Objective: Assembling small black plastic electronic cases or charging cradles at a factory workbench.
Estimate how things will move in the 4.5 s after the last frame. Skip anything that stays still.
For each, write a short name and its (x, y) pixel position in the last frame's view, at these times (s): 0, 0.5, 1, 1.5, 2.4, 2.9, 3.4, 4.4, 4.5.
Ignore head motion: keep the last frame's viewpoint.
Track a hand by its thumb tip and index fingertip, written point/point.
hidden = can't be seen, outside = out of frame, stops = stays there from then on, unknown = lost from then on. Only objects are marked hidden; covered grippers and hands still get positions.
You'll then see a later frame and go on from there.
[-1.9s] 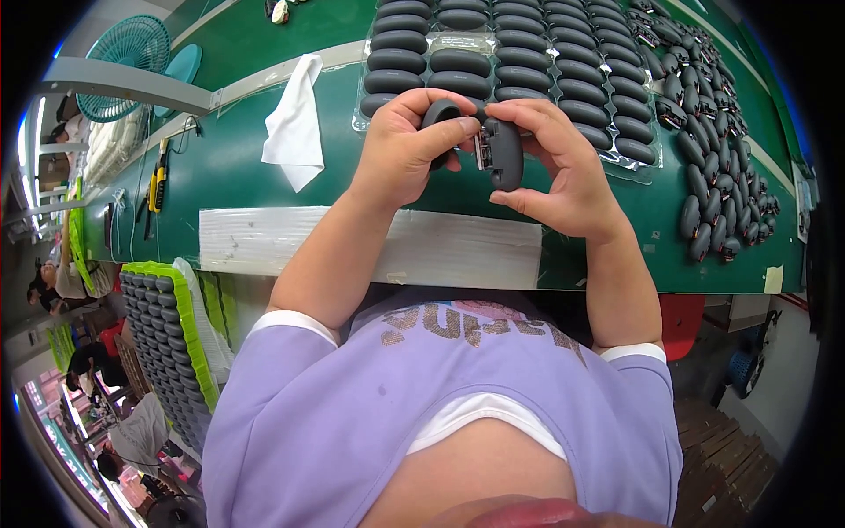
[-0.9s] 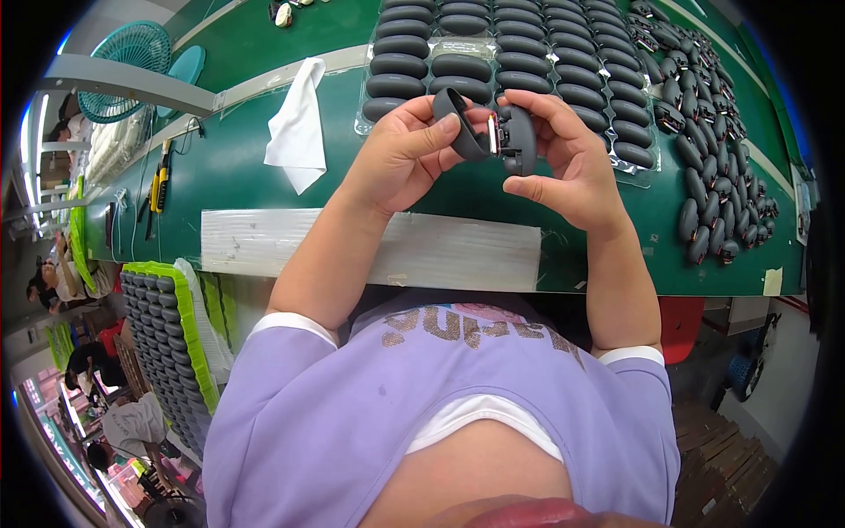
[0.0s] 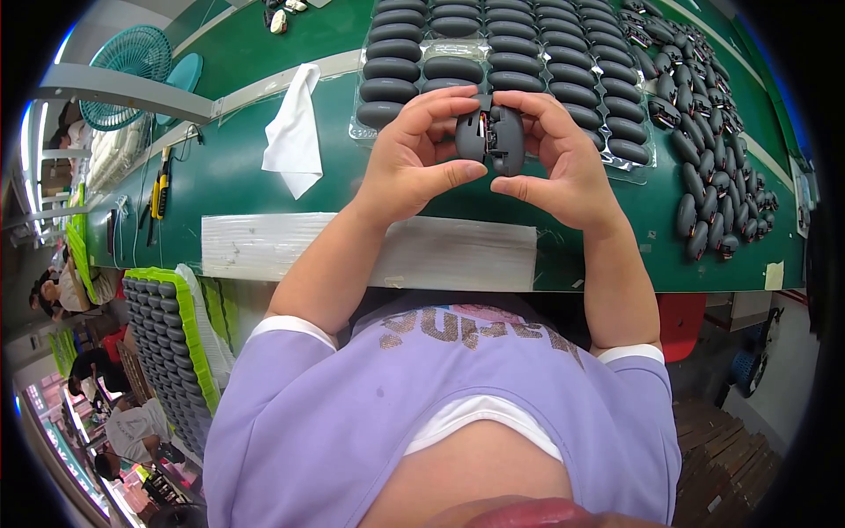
black oval outer shell: (470, 136) (471, 137) (463, 155) (458, 160) (455, 168) (459, 157) (470, 145) (475, 157) (474, 147)
black lidded charging case insert: (506, 140) (507, 139) (496, 154) (496, 153) (490, 160) (495, 151) (501, 145) (497, 154) (497, 144)
left hand: (482, 171)/(475, 102) (485, 179)/(474, 96) (459, 137)/(464, 104) (465, 132)/(466, 125) (457, 127)/(465, 128) (456, 120)/(461, 105) (462, 135)/(466, 108) (464, 155)/(469, 112) (469, 144)/(471, 104)
right hand: (498, 185)/(497, 99) (497, 181)/(499, 99) (496, 198)/(488, 112) (495, 194)/(492, 112) (492, 200)/(483, 118) (492, 194)/(492, 109) (491, 187)/(495, 104) (492, 205)/(486, 118) (490, 196)/(484, 110)

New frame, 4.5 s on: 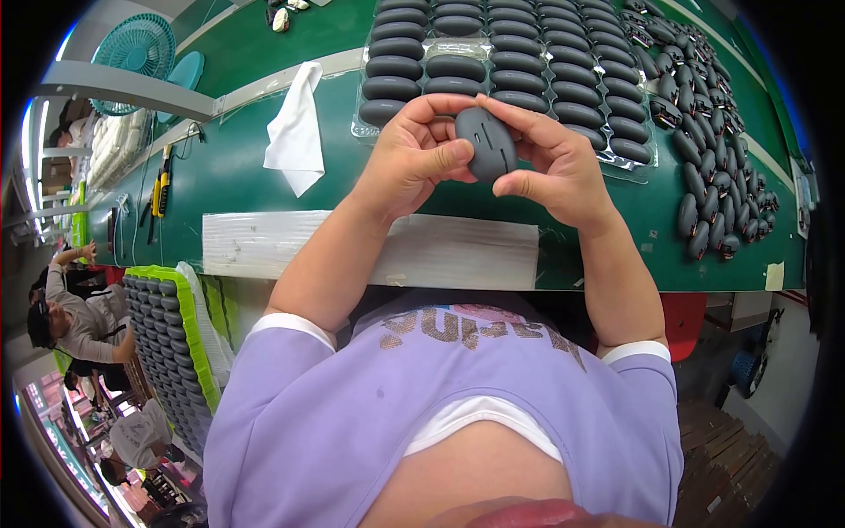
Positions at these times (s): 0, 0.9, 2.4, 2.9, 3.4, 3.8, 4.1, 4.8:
black oval outer shell: (477, 145) (520, 158) (484, 146) (492, 147) (493, 144) (481, 142) (475, 151) (456, 45)
black lidded charging case insert: (499, 143) (541, 158) (500, 128) (495, 127) (495, 123) (483, 128) (478, 137) (460, 41)
left hand: (471, 142)/(473, 103) (534, 194)/(498, 146) (493, 160)/(476, 100) (478, 138)/(481, 132) (490, 151)/(485, 132) (490, 153)/(482, 132) (487, 158)/(485, 126) (441, 40)/(440, 32)
right hand: (493, 194)/(486, 108) (573, 94)/(519, 126) (507, 131)/(503, 133) (502, 135)/(498, 134) (499, 134)/(496, 133) (507, 128)/(497, 118) (497, 131)/(487, 122) (615, 125)/(622, 117)

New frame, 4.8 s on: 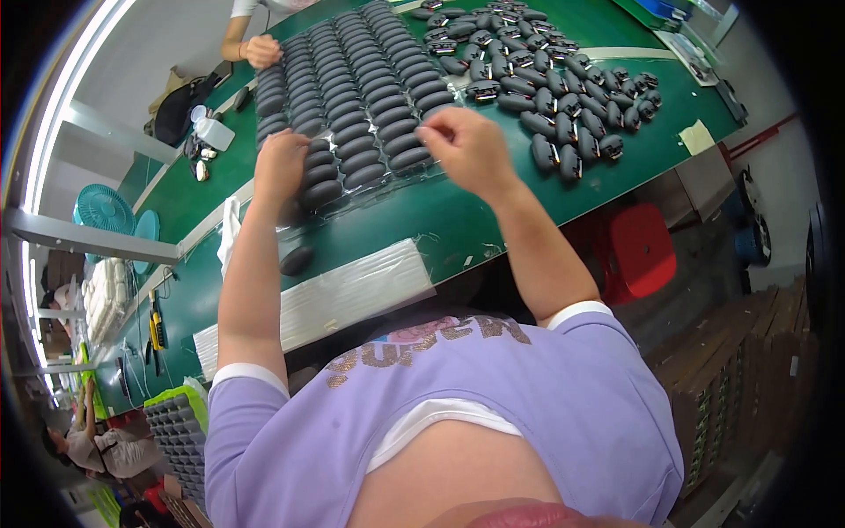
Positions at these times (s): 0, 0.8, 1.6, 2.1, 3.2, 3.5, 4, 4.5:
black lidded charging case insert: (543, 153) (376, 173) (349, 195) (350, 194) (344, 192) (351, 157) (360, 152) (353, 170)
black oval outer shell: (306, 131) (306, 131) (306, 131) (306, 131) (306, 131) (306, 131) (298, 105) (316, 185)
left hand: (305, 146)/(302, 141) (378, 201)/(373, 182) (342, 214)/(342, 191) (341, 212)/(345, 196) (320, 186)/(351, 177) (308, 121)/(301, 117) (304, 122)/(295, 106) (327, 194)/(322, 164)
right hand: (424, 134)/(430, 125) (384, 188)/(377, 174) (351, 185)/(347, 182) (354, 184)/(343, 170) (350, 222)/(331, 162) (357, 182)/(343, 139) (357, 167)/(359, 130) (354, 193)/(346, 148)

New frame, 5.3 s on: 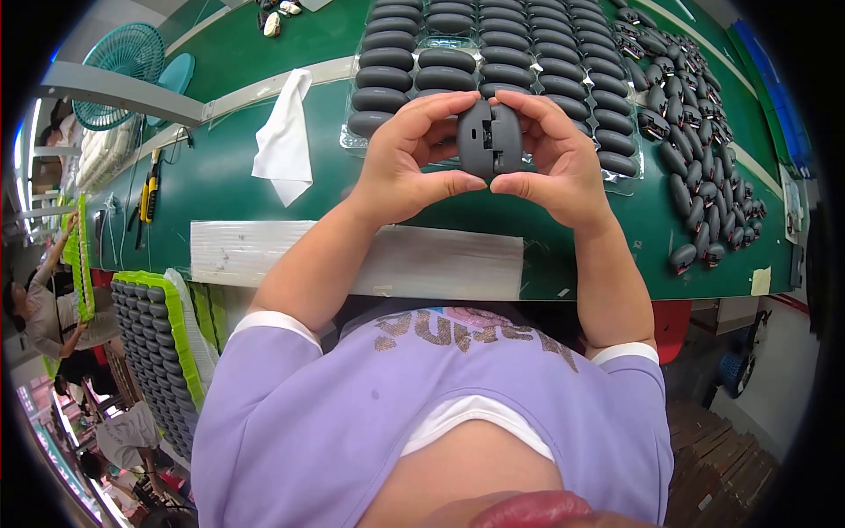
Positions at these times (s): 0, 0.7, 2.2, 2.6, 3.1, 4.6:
black lidded charging case insert: (506, 140) (502, 151) (512, 193) (531, 172) (508, 196) (492, 123)
black oval outer shell: (474, 140) (477, 152) (500, 196) (517, 175) (505, 204) (490, 142)
left hand: (481, 188)/(473, 100) (485, 198)/(478, 110) (530, 201)/(520, 134) (531, 194)/(521, 126) (548, 222)/(532, 137) (475, 141)/(469, 111)
right hand: (495, 185)/(500, 98) (493, 198)/(493, 107) (543, 109)/(505, 143) (557, 111)/(507, 143) (552, 106)/(515, 157) (501, 136)/(501, 126)

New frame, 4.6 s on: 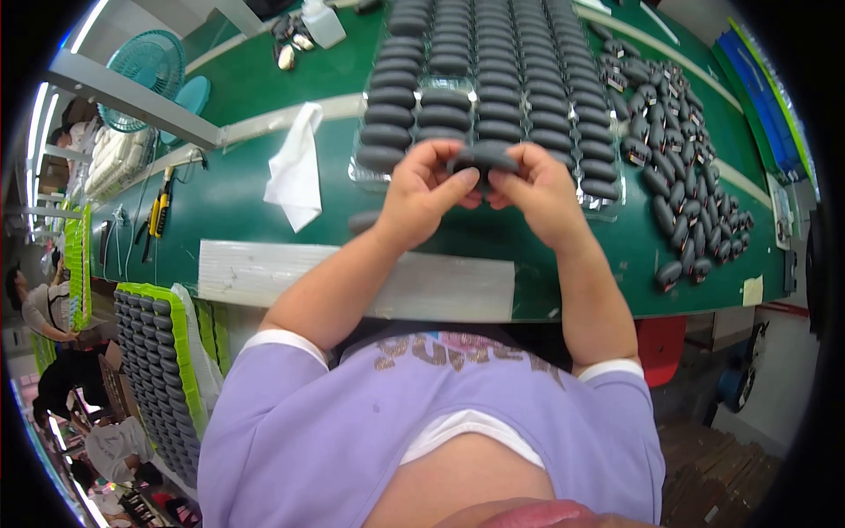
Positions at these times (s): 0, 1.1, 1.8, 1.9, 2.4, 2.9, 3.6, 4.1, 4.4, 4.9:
black lidded charging case insert: (483, 158) (478, 176) (491, 176) (482, 169) (477, 102) (444, 80) stops
black oval outer shell: (482, 176) (479, 187) (485, 192) (478, 184) (475, 112) (443, 86) stops
black lidded charging case insert: (668, 275) (668, 275) (668, 275) (668, 275) (668, 275) (668, 275) (674, 268) (500, 190) (473, 157) (470, 167)
left hand: (469, 175)/(464, 147) (478, 192)/(471, 171) (488, 208)/(475, 187) (485, 196)/(471, 177) (466, 156)/(468, 158) (478, 192)/(475, 191) (514, 219)/(512, 215) (490, 197)/(493, 177) (450, 166)/(459, 155) (449, 178)/(452, 165)
right hand: (492, 171)/(492, 161) (491, 181)/(484, 165) (516, 152)/(495, 156) (509, 165)/(494, 153) (499, 111)/(494, 94) (458, 87)/(458, 73) (676, 264)/(686, 262) (513, 199)/(514, 177) (487, 169)/(478, 153) (489, 176)/(480, 160)

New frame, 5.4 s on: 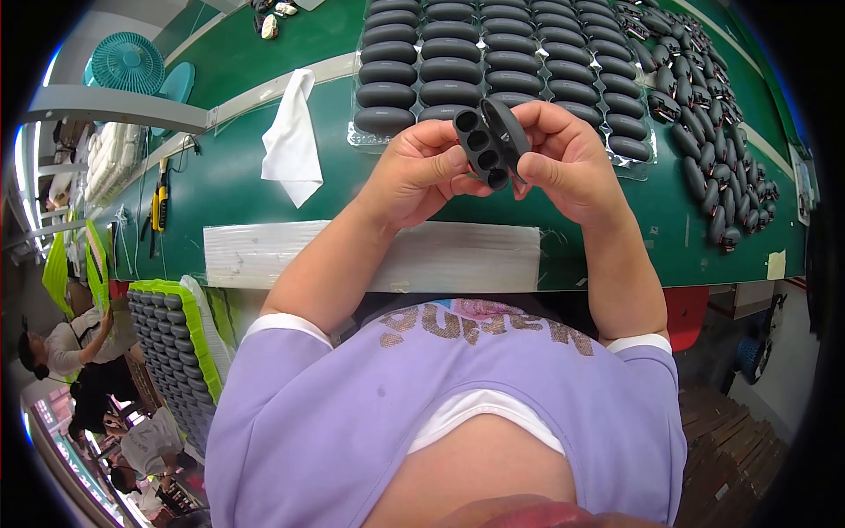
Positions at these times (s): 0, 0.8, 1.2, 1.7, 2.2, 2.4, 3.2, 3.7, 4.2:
black lidded charging case insert: (491, 143) (486, 135) (490, 137) (488, 138) (499, 129) (498, 123) (503, 122) (498, 147) (502, 127)
black oval outer shell: (377, 191) (377, 191) (377, 191) (377, 191) (377, 191) (391, 180) (463, 133) (461, 150) (458, 123)
left hand: (463, 145)/(484, 136) (462, 124)/(469, 119) (462, 129)/(469, 116) (471, 134)/(473, 139) (395, 173)/(374, 147) (385, 183)/(382, 163) (448, 131)/(454, 117) (462, 143)/(485, 137) (474, 166)/(458, 85)
right hand: (516, 164)/(498, 124) (489, 179)/(485, 96) (506, 157)/(487, 102) (491, 171)/(486, 95) (499, 165)/(497, 85) (499, 163)/(496, 82) (513, 152)/(492, 87) (510, 186)/(486, 98) (505, 174)/(498, 82)

